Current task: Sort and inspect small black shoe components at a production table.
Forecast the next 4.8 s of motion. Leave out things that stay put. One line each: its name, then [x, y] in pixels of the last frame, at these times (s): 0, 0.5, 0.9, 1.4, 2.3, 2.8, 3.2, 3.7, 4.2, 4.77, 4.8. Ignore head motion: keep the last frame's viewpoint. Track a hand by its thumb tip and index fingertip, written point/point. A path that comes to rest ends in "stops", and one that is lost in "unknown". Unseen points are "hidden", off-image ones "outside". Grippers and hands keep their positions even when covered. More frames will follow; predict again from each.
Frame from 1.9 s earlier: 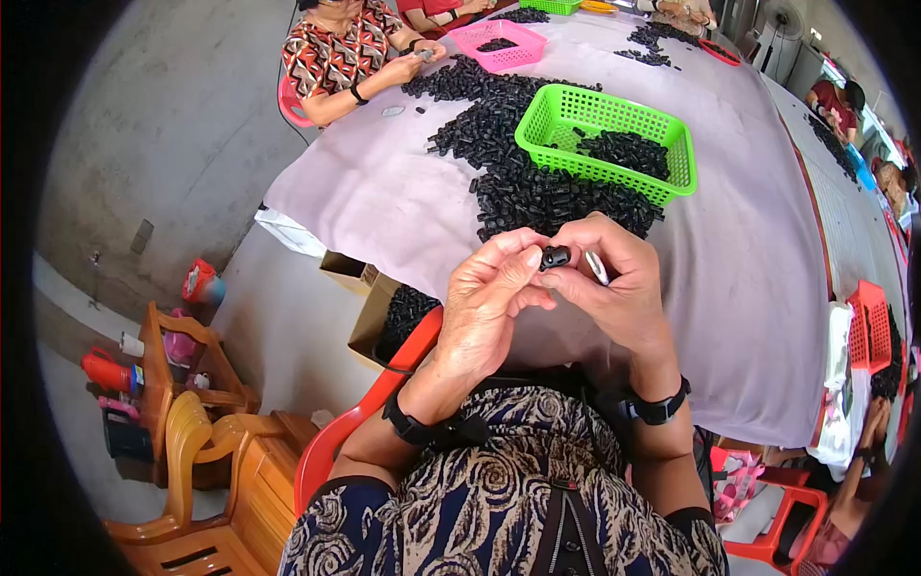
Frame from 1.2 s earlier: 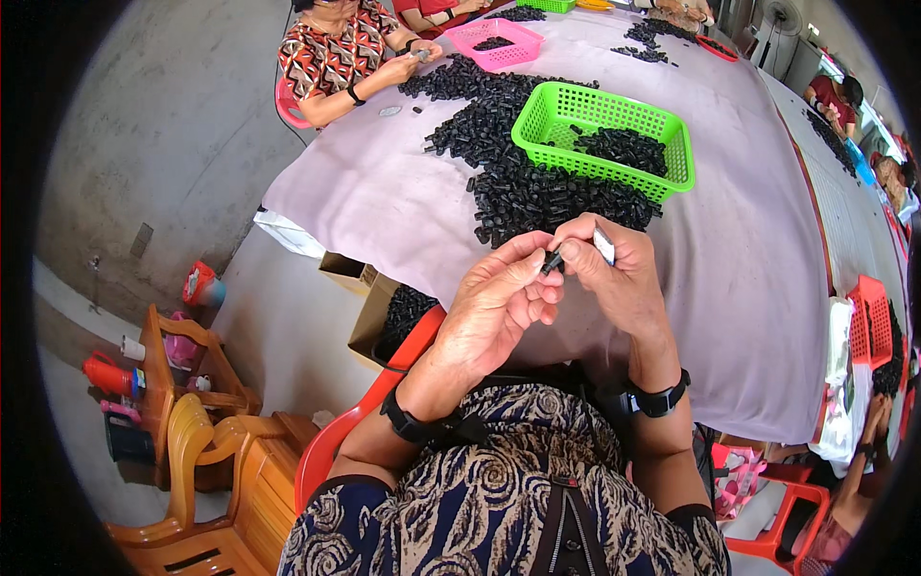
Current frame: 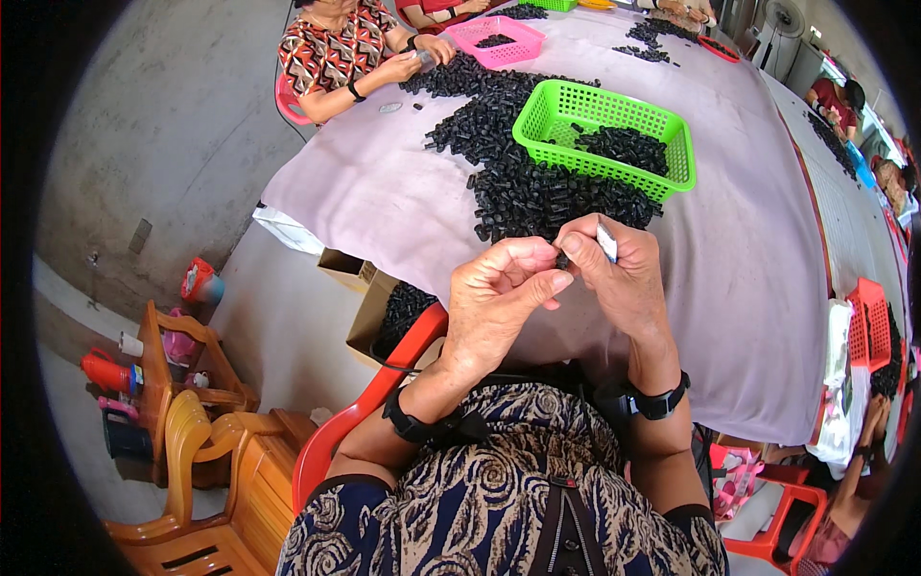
small white-wrapped trimming blade: [607, 243] [612, 240] [606, 240] [558, 253] [563, 245] [607, 233] [584, 254] [602, 247] stops
small black shoe component: [563, 261] [563, 253] [558, 251] [532, 232] [535, 241] [547, 246] [543, 265] [550, 253] stops
left hand: [559, 279]/[555, 251] [549, 267]/[552, 245] [540, 254]/[556, 246] [513, 239]/[532, 226] [516, 246]/[534, 233] [529, 250]/[543, 236] [532, 261]/[552, 252] [533, 253]/[552, 245] [528, 246]/[551, 251] [531, 248]/[551, 260] [529, 248]/[550, 259]
right hand: [566, 239]/[564, 246] [570, 235]/[559, 239] [567, 237]/[567, 228] [551, 271]/[551, 246] [561, 252]/[564, 237] [571, 246]/[579, 218] [554, 246]/[562, 246] [560, 253]/[559, 242] [553, 253]/[556, 234] [557, 245]/[558, 240] [556, 246]/[558, 241]

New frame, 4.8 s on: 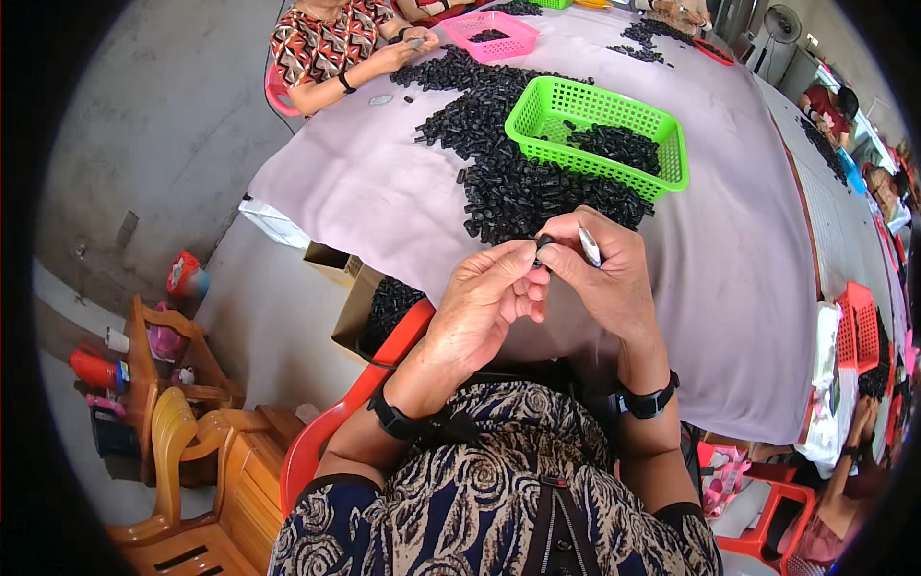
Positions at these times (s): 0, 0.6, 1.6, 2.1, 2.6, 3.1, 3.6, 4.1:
small white-wrapped trimming blade: [590, 245] [674, 137] [560, 255] [551, 262] [552, 265] [598, 218] [591, 233] [607, 234]
small black shoe component: hidden hidden hidden hidden [557, 276] [552, 233] [535, 231] [537, 236]
left hand: [521, 245]/[542, 257] [494, 229]/[514, 235] [491, 232]/[501, 225] [497, 235]/[504, 230] [505, 239]/[510, 235] [531, 247]/[541, 234] [525, 248]/[527, 228] [513, 242]/[531, 230]
right hand: [548, 243]/[550, 238] [650, 139]/[659, 135] [567, 266]/[567, 256] [558, 273]/[560, 263] [560, 280]/[567, 269] [556, 238]/[557, 234] [545, 243]/[548, 245] [560, 236]/[555, 224]

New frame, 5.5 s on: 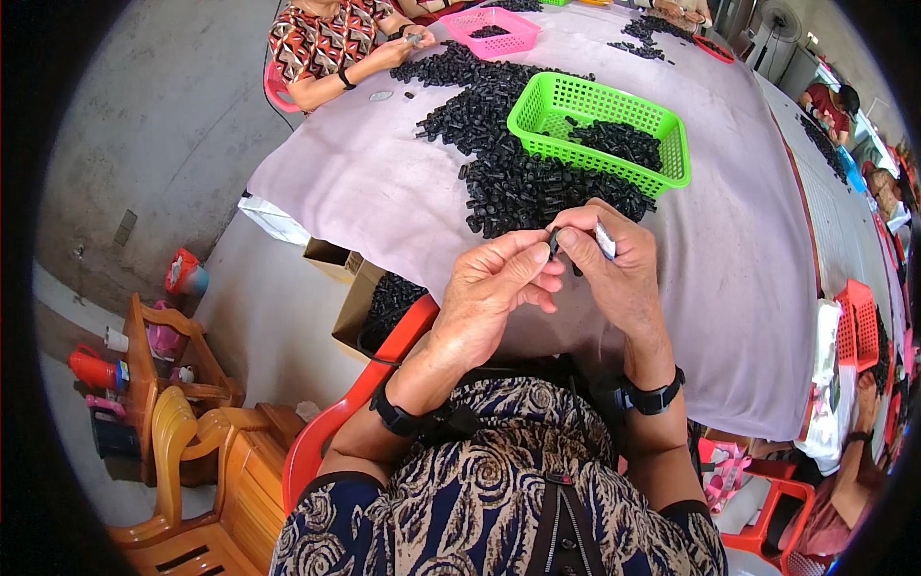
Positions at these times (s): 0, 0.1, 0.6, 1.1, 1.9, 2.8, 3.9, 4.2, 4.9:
small white-wrapped trimming blade: [604, 240] [598, 249] [604, 243] [607, 245] [595, 253] [600, 245] [589, 255] [582, 260] [601, 251]
left hand: [536, 246]/[554, 240] [530, 246]/[550, 238] [527, 243]/[550, 246] [528, 245]/[553, 244] [529, 244]/[544, 253] [529, 239]/[545, 255] [511, 230]/[522, 231] [515, 230]/[524, 232] [540, 251]/[547, 245]
right hand: [561, 235]/[561, 227] [554, 245]/[557, 230] [561, 234]/[563, 235] [561, 241]/[563, 230] [553, 243]/[555, 236] [554, 250]/[557, 236] [583, 269]/[586, 258] [583, 273]/[588, 263] [579, 266]/[572, 250]

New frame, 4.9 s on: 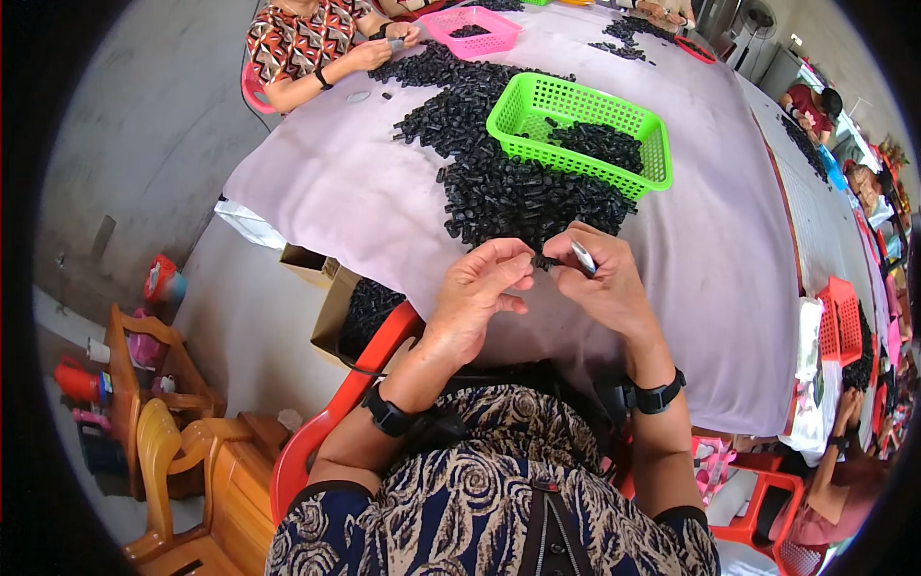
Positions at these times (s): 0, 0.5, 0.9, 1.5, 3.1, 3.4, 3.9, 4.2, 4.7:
small white-wrapped trimming blade: [583, 256] [587, 251] [577, 251] [586, 250] [588, 259] [590, 251] [596, 243] [611, 238] [578, 257]
right hand: [561, 271]/[554, 256] [554, 266]/[550, 251] [540, 262]/[539, 238] [538, 252]/[538, 244] [533, 271]/[542, 251] [539, 255]/[544, 252] [554, 236]/[550, 249] [562, 235]/[563, 246] [534, 265]/[538, 234]

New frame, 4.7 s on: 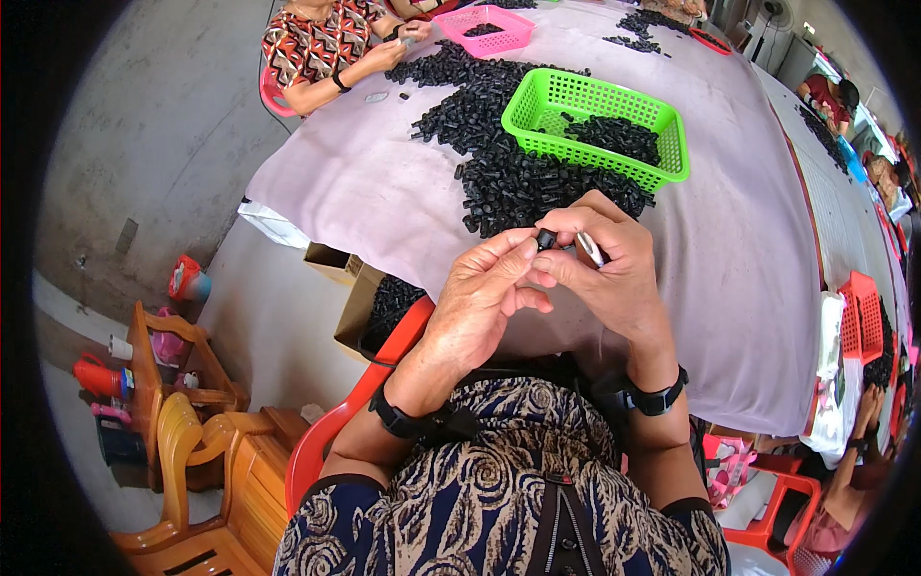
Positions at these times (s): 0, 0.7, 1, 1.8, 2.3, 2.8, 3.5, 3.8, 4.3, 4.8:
small white-wrapped trimming blade: [590, 248] [603, 236] [596, 241] [681, 168] [594, 219] [560, 234] [587, 225] [590, 237] [586, 237] [591, 231]
small black shoe component: hidden hidden hidden hidden hidden hidden [531, 230] [529, 237] [538, 244] [537, 250]
left hand: [522, 239]/[545, 238] [529, 243]/[552, 255] [525, 238]/[543, 253] [498, 231]/[515, 237] unknown
right hand: [546, 256]/[549, 225] [557, 232]/[554, 235] [551, 243]/[550, 235] [640, 154]/[646, 158] [576, 228]/[583, 223] [565, 244]/[566, 234] [538, 235]/[539, 218] [540, 239]/[540, 225] [535, 257]/[532, 234] [546, 236]/[539, 240]

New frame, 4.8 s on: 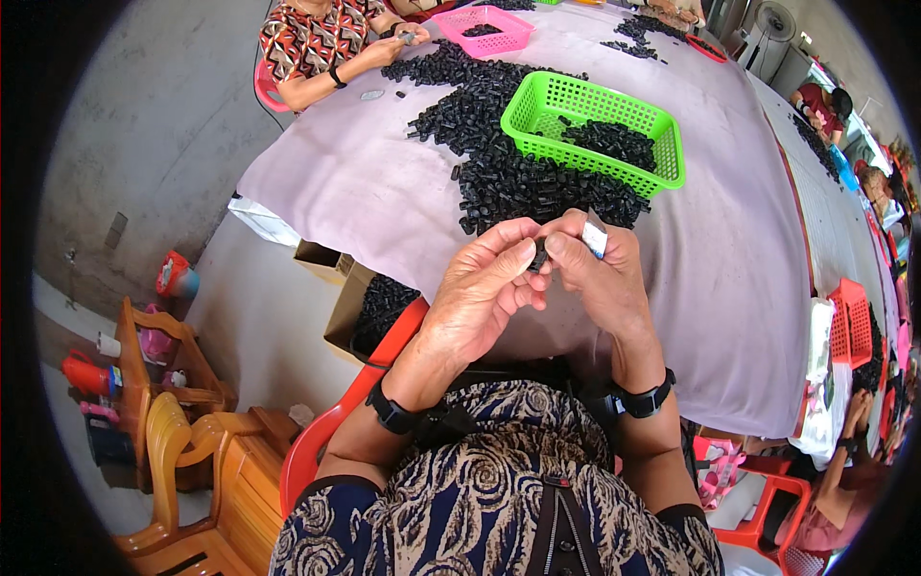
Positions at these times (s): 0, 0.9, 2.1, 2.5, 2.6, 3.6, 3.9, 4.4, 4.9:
small white-wrapped trimming blade: [594, 236] [602, 238] [605, 236] [605, 235] [605, 238] [599, 242] [598, 246] [631, 224] [679, 147]
small black shoe component: [540, 253] [544, 251] [548, 251] [551, 247] [543, 241] [545, 250] [540, 252] [582, 217] hidden
left hand: [524, 239]/[538, 228] [532, 252]/[544, 235] [529, 246]/[543, 240] [530, 252]/[543, 237] [521, 242]/[537, 232] [528, 244]/[547, 256] [524, 242]/[542, 252] [519, 237]/[535, 242] [519, 239]/[530, 244]
right hand: [550, 240]/[542, 244] [552, 236]/[551, 234] [561, 232]/[556, 242] [561, 232]/[557, 240] [559, 234]/[554, 233] [559, 233]/[553, 239] [553, 240]/[553, 236] [585, 223]/[589, 218] [650, 142]/[648, 142]

